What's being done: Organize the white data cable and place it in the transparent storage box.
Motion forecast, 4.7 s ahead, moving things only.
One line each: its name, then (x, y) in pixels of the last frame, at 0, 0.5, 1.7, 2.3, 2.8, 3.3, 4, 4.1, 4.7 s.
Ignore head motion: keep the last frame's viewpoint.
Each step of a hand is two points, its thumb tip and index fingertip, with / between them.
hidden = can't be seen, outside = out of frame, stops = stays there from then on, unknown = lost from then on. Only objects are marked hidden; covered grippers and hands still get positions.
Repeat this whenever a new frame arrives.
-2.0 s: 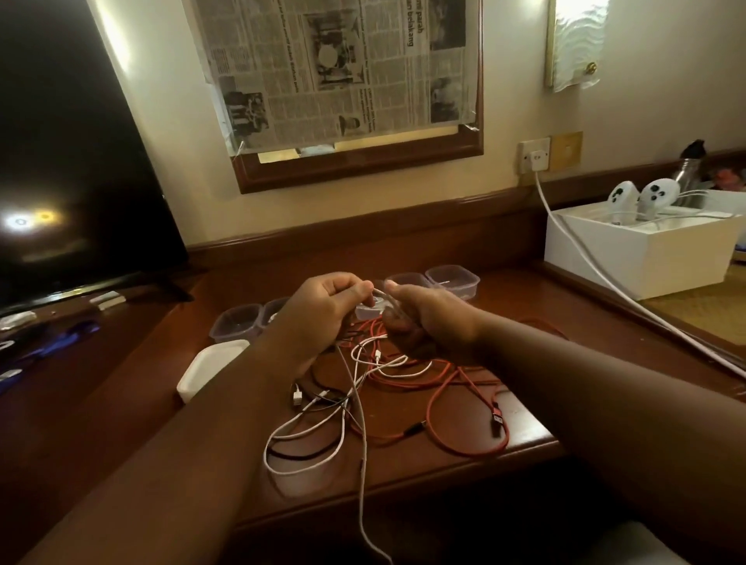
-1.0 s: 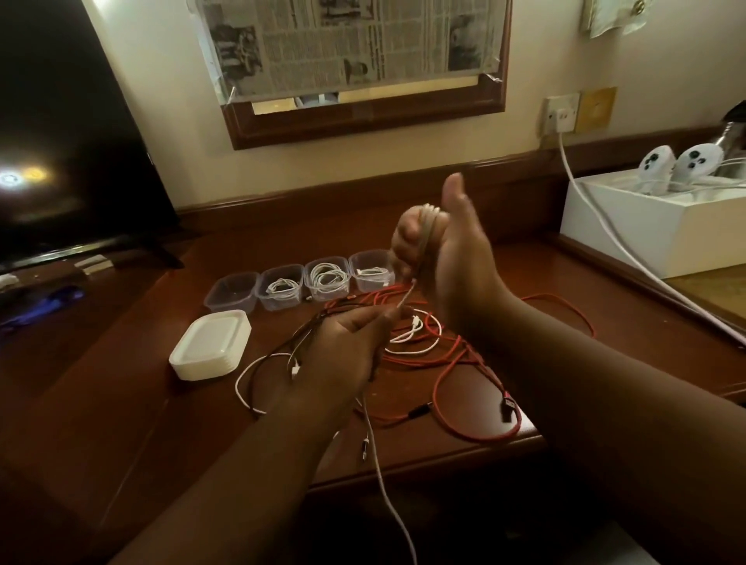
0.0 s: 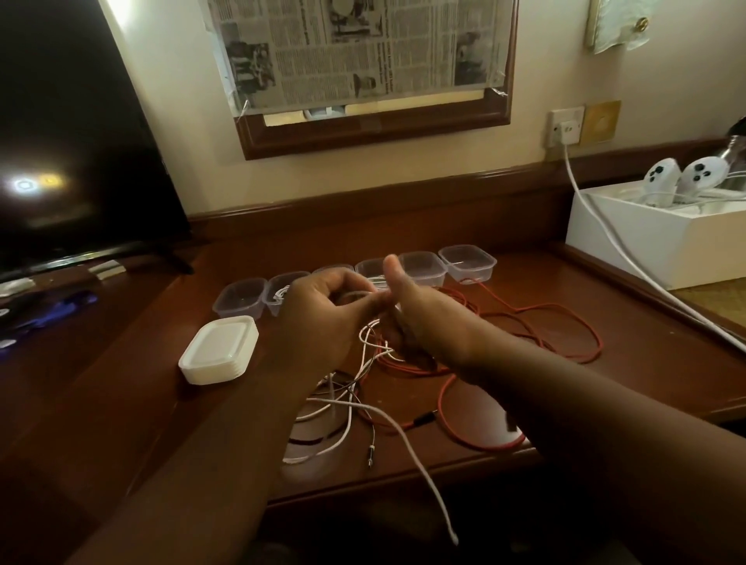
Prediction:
off-white data cable: (373, 305) (425, 239) (355, 286) (388, 289) (389, 313) (392, 272) (399, 290) stops
left hand: (395, 294)/(378, 295) (402, 315)/(416, 307) (378, 293)/(355, 278) (364, 263)/(378, 292) (384, 241)/(392, 252) (368, 264)/(383, 256) (389, 287)/(397, 286) (389, 290)/(394, 285) (392, 301)/(394, 287)
right hand: (387, 255)/(391, 337) (383, 247)/(405, 290) (364, 246)/(371, 332) (372, 230)/(393, 305) (388, 254)/(389, 276) (402, 246)/(393, 264) (407, 267)/(401, 285) (404, 271)/(404, 287) (395, 282)/(402, 289)

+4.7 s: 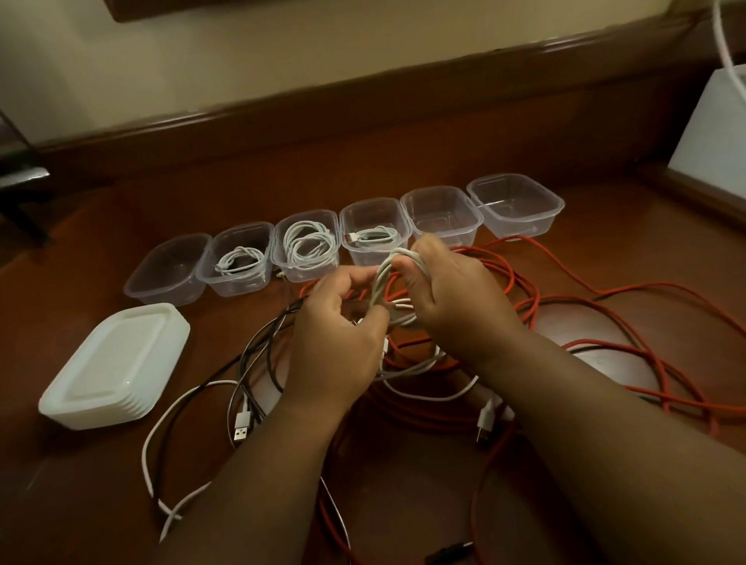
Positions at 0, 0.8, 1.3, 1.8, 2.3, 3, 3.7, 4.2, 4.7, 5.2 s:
off-white data cable: (396, 274) (420, 261) (404, 261) (392, 261) (383, 273) (398, 272) (387, 248) (383, 247) (373, 267) (356, 281)
left hand: (388, 298)/(391, 273) (363, 282)/(392, 274) (377, 271)/(392, 271) (374, 281)/(397, 269) (362, 272)/(379, 270) (353, 285)/(347, 247) (354, 270)/(369, 257) (362, 272)/(367, 259) (355, 281)/(356, 264) (359, 321)/(354, 257)
right hand: (393, 261)/(406, 271) (445, 218)/(429, 250) (435, 231)/(404, 256) (412, 247)/(394, 264) (399, 254)/(391, 270) (416, 248)/(407, 275) (401, 257)/(383, 274) (387, 274)/(378, 265) (390, 265)/(379, 267) (374, 286)/(368, 285)

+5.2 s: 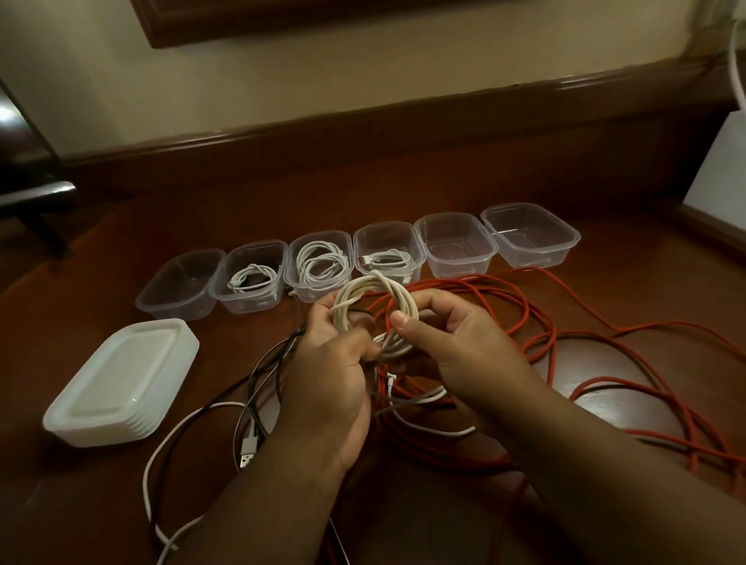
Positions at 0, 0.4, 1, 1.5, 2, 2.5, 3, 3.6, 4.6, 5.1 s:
off-white data cable: (374, 310) (402, 288) (416, 270) (400, 282) (393, 288) (395, 289) (397, 309) (354, 342) (390, 313) (369, 230)
left hand: (375, 350)/(373, 285) (396, 339)/(388, 289) (408, 323)/(402, 297) (398, 313)/(391, 297) (406, 319)/(380, 303) (405, 316)/(381, 290) (361, 306)/(383, 301) (315, 333)/(334, 348) (378, 312)/(363, 284) (359, 224)/(335, 202)
right hand: (392, 316)/(386, 314) (421, 289)/(412, 287) (425, 287)/(407, 293) (400, 311)/(387, 314) (405, 300)/(394, 306) (403, 303)/(413, 314) (393, 315)/(407, 338) (361, 353)/(383, 386) (398, 316)/(422, 304) (423, 300)/(429, 314)

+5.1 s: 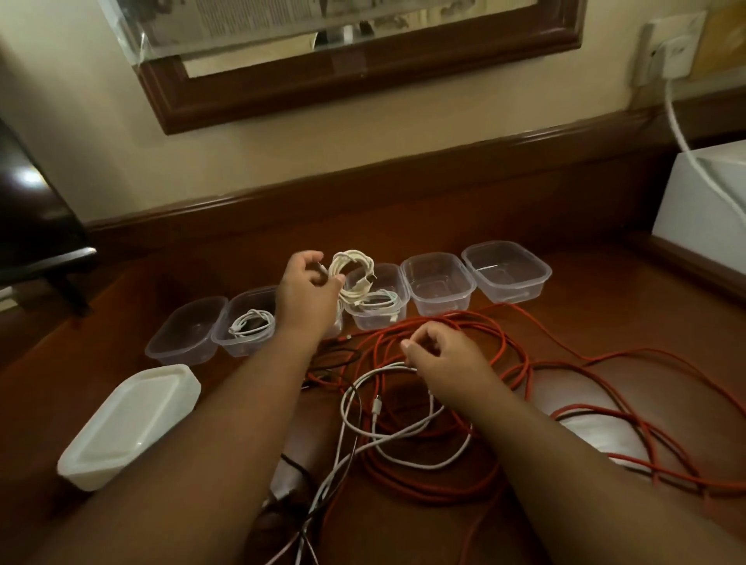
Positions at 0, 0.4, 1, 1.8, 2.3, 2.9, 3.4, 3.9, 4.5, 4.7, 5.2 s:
off-white data cable: (352, 277) (380, 284) (386, 291) (392, 291) (385, 296) (371, 305) stops
white data cable: (367, 437) (367, 437) (367, 437) (367, 437) (366, 412) (379, 389) (381, 237) (355, 234) (284, 100) (307, 181) (375, 130)
left hand: (343, 272)/(322, 253) (367, 277)/(362, 277) (395, 299)/(389, 275) (405, 301)/(383, 314) (394, 305)/(382, 307) (343, 335)/(340, 341) (349, 370)/(328, 325) (331, 367)/(341, 356) (281, 233)/(308, 273) (312, 252)/(321, 305) (368, 335)/(395, 356)
right hand: (401, 339)/(406, 353) (394, 356)/(406, 361) (391, 382)/(404, 338) (389, 384)/(398, 340) (396, 378)/(400, 354) (387, 292)/(380, 295) (425, 130)/(418, 159) (389, 115)/(342, 124) (323, 172)/(319, 193) (290, 313)/(321, 299) (396, 144)/(363, 193)

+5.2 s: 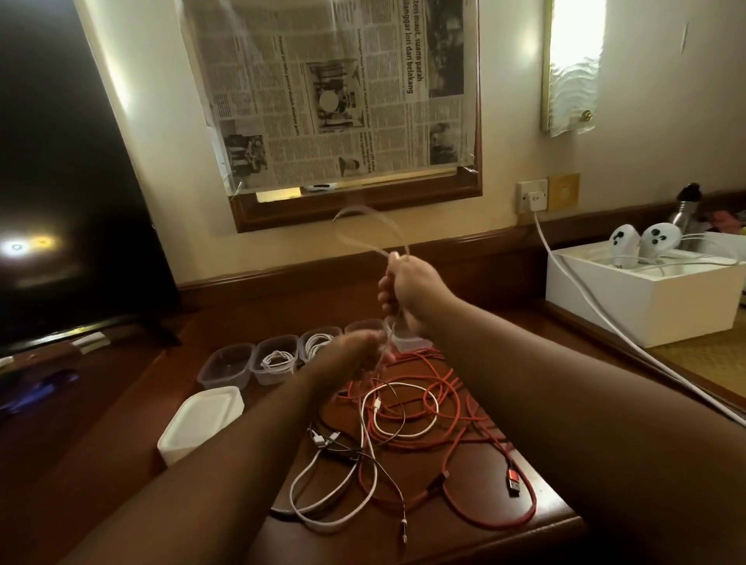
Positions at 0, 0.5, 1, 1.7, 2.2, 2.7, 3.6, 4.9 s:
white data cable: (380, 245) (349, 291) (339, 318) (401, 257) (335, 392) (328, 481) (364, 468) (399, 386)
left hand: (382, 333)/(392, 348) (334, 341)/(343, 355) (343, 297)/(349, 296) (325, 355)/(333, 359) (319, 388)/(325, 401) (307, 413)/(308, 423) (357, 355)/(368, 368) (394, 481)/(410, 491)
right hand: (394, 256)/(382, 273) (370, 283)/(369, 299) (345, 336)/(352, 348) (399, 260)/(393, 282) (357, 390)/(364, 395) (377, 454)/(323, 425) (335, 400)/(322, 429) (358, 419)/(377, 423)

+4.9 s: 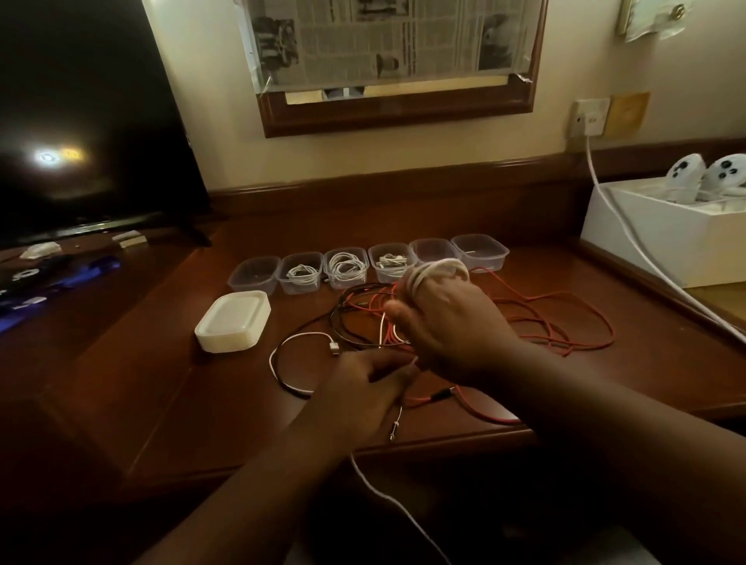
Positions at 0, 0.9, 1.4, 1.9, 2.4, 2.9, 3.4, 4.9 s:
white data cable: (431, 273) (420, 302) (411, 334) (435, 276) (427, 290) (414, 311) (407, 299) (400, 289)
left hand: (416, 363)/(432, 370) (404, 343)/(403, 334) (399, 320)/(391, 330) (410, 343)/(421, 344) (416, 352)/(398, 357) (389, 309)/(394, 309) (402, 315)/(404, 294) (391, 282)/(402, 277)
right hand: (389, 299)/(404, 311) (374, 313)/(412, 346) (391, 284)/(401, 349) (448, 228)/(410, 273) (410, 274)/(409, 314) (412, 277)/(461, 308) (401, 273)/(453, 314) (403, 275)/(395, 288)

